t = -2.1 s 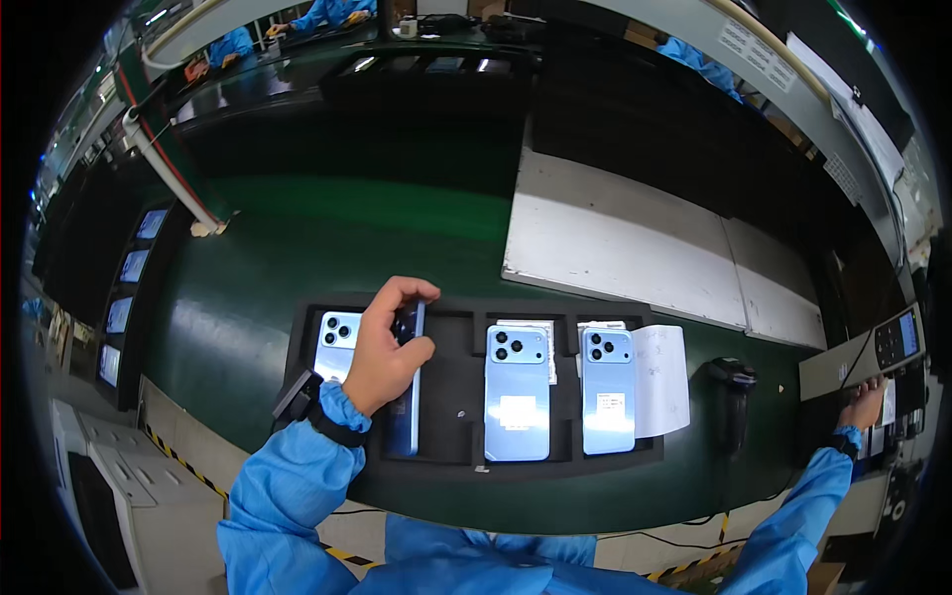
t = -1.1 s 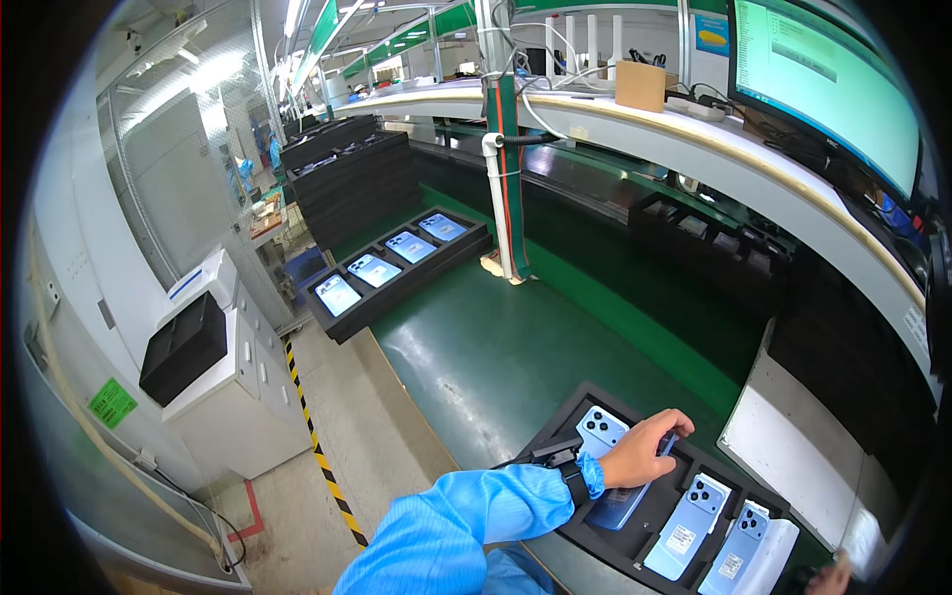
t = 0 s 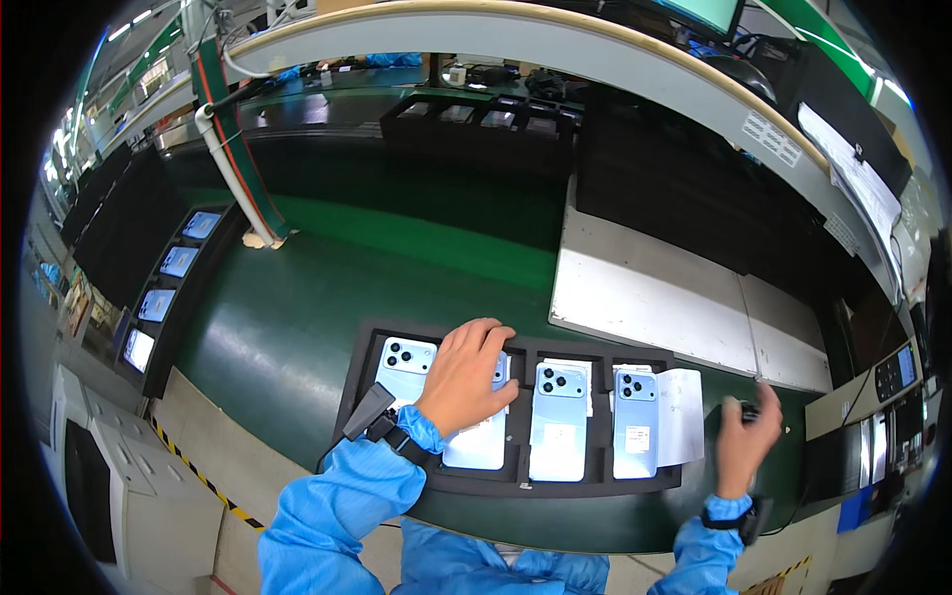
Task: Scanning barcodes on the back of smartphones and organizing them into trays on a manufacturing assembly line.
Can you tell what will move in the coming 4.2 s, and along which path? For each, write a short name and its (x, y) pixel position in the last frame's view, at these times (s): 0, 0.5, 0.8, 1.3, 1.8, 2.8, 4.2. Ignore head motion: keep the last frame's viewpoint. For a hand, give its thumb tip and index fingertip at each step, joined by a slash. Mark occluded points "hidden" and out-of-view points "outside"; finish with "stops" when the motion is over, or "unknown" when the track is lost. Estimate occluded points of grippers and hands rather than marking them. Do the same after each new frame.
black barcode scanner: (748, 416) (726, 418) (455, 445) (428, 453) (713, 432) (743, 418) (745, 425)
light blue smartphone: (402, 379) (402, 379) (402, 379) (402, 379) (393, 398) (410, 400) (394, 391)
left hand: (510, 383)/(508, 335) (425, 402)/(404, 336) (368, 366)/(356, 325) (371, 372)/(358, 328) (412, 403)/(372, 351) (432, 414)/(403, 356) (397, 399)/(372, 385)
right hand: (732, 405)/(761, 382) (726, 409)/(713, 395) (459, 466)/(444, 465) (416, 472)/(410, 447) (675, 450)/(686, 420) (725, 425)/(731, 424) (765, 424)/(791, 409)

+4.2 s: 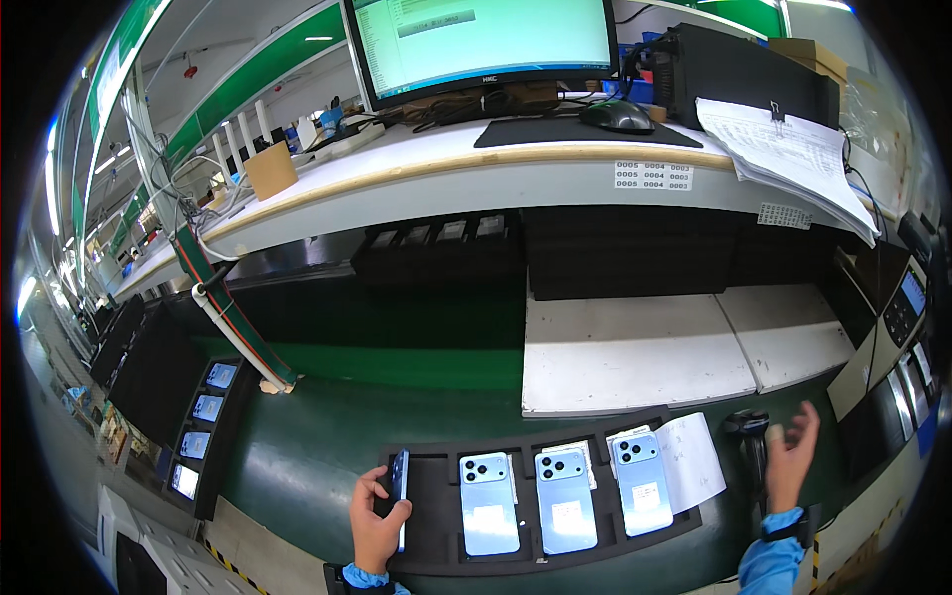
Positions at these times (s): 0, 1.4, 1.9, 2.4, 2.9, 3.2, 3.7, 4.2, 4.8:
black foam phone tray: (528, 497) (528, 497) (528, 497) (528, 497) (528, 497) (529, 498) (531, 507) (502, 491) (489, 482)
light blue smartphone: (400, 500) (404, 502) (398, 495) (420, 500) stops
white barcode label: hidden (908, 396) (500, 455) (436, 475) (442, 489) stops
left hand: (406, 506)/(382, 497) (413, 505)/(392, 494) (404, 497)/(381, 471) (436, 507)/(401, 469) (416, 503)/(386, 474) (402, 492)/(375, 472) (393, 500)/(388, 492) (343, 538)/(384, 524) (421, 549)/(463, 536)
right hand: (783, 430)/(808, 403) (892, 398)/(891, 410) (533, 478)/(537, 486) (449, 488)/(459, 499) (723, 498)/(723, 491) (695, 504)/(704, 492) (704, 512)/(702, 522) (710, 429)/(691, 416) (554, 427)/(553, 413)

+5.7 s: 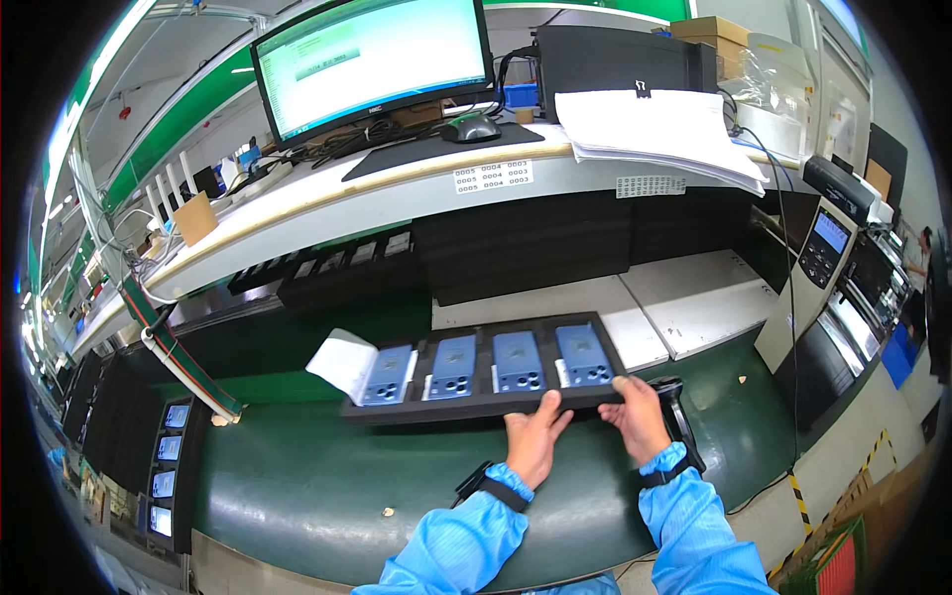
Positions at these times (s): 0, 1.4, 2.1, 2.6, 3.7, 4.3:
black foam phone tray: (483, 367) (542, 341) stops
light blue smartphone: (388, 375) (388, 375) (461, 348) (488, 323) (455, 354) (455, 354)
white paper sheet: (344, 363) (363, 345) (403, 396) (420, 368) stops
left hand: (554, 396)/(541, 390) (353, 369)/(352, 364) (404, 369)/(401, 364) (423, 336)/(423, 336) (250, 550)/(231, 545) (177, 541)/(184, 543)
right hand: (618, 378)/(614, 379) (541, 391)/(546, 371) (452, 373)/(484, 336) (491, 335)/(508, 312) (481, 363)/(481, 358) (527, 527)/(528, 521)

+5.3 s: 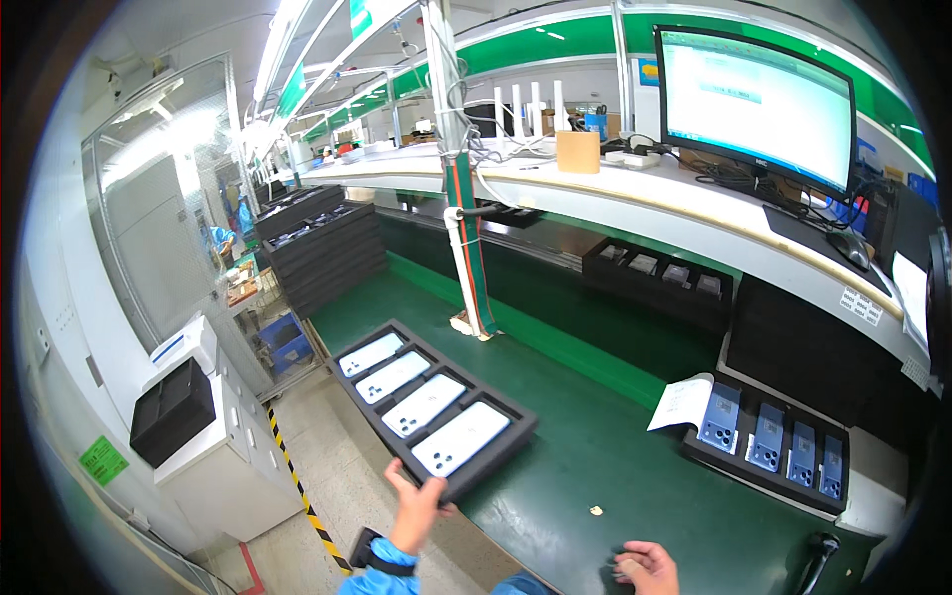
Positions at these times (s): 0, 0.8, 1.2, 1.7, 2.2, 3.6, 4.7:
black barcode scanner: (818, 561) (818, 561) (818, 561) (818, 561) (803, 567) (793, 551) (796, 547)
black foam phone tray: (424, 405) (650, 565) (630, 534) (637, 509) stops
light blue smartphone: (370, 354) (370, 354) (370, 354) (370, 354) (370, 354) (718, 546) (714, 540)
left hand: (438, 480)/(401, 460) (481, 501)/(485, 486) (486, 462)/(490, 468) (480, 409)/(484, 402) (737, 494)/(746, 485) (749, 516)/(754, 493) (750, 505)/(750, 484)
right hand: (629, 560)/(628, 547) outside outside/(758, 574) (792, 565)/(819, 544) (799, 566)/(791, 557) (777, 562)/(784, 564) (778, 561)/(783, 564)

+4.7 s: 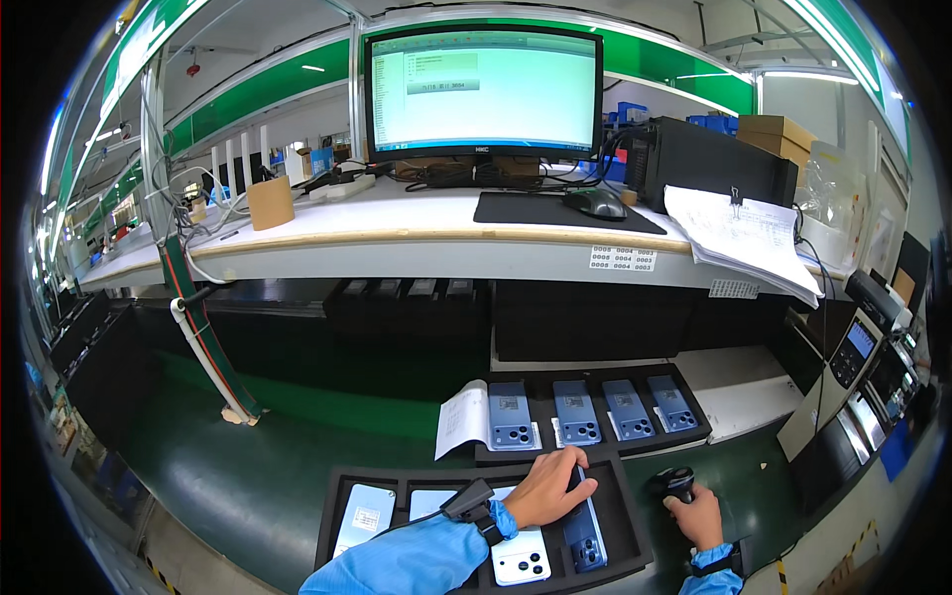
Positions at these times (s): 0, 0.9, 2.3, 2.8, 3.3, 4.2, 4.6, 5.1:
black barcode scanner: (677, 489) (676, 489) (668, 501) (668, 501) (668, 501) (680, 491) (643, 515) (612, 540)
white barcode label: hidden hidden hidden hidden (752, 450) (613, 535) stops
left hand: (591, 485)/(580, 464) (594, 484)/(582, 466) (607, 476)/(596, 459) (605, 477)/(595, 458) (600, 483)/(589, 463) (592, 503)/(598, 468) (511, 498)/(513, 479) (518, 506)/(530, 481)

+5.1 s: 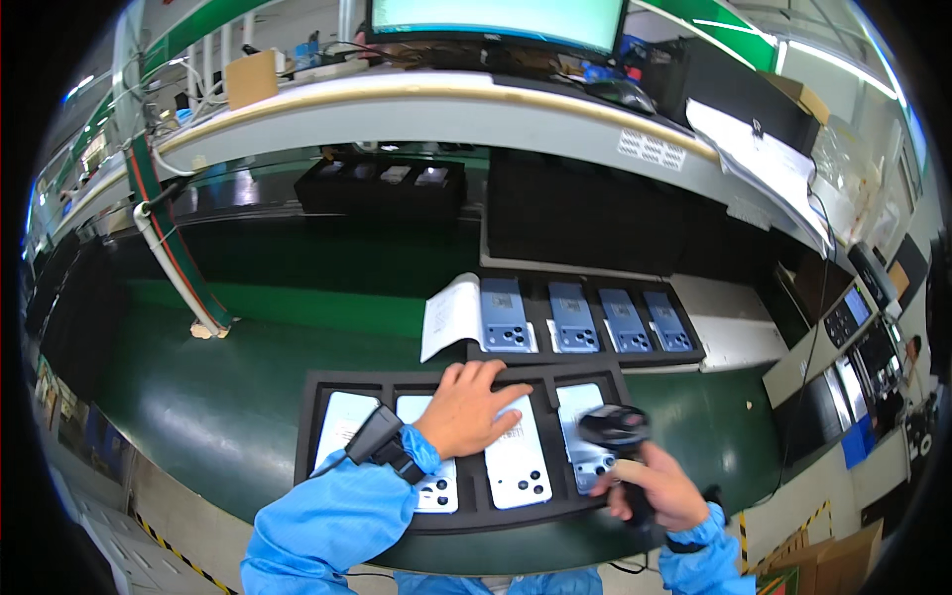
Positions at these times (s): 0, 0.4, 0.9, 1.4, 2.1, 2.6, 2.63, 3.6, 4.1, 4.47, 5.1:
black barcode scanner: (625, 458) (698, 425) (687, 409) (683, 404) (683, 412) (682, 410) (682, 409) (687, 425) stops
white barcode label: hidden hidden hidden hidden hidden hidden hidden (845, 373) (862, 378) (783, 382) (549, 468)
left hand: (514, 416)/(527, 388) (527, 415)/(529, 391) (534, 392)/(521, 377) (530, 388)/(514, 378) (517, 400)/(507, 382) (515, 400)/(505, 383) (516, 400)/(505, 384) (491, 399)/(486, 383) (493, 396)/(488, 380) (513, 400)/(505, 384) (527, 420)/(527, 388)
right hand: (617, 465)/(608, 450) (688, 435)/(690, 434) (678, 416)/(678, 415) (675, 410)/(680, 419) (672, 425)/(677, 429) (672, 424)/(676, 426) (672, 424)/(676, 426) (804, 387)/(814, 387) (842, 368)/(835, 373) (773, 388)/(770, 404) (680, 418)/(704, 396)

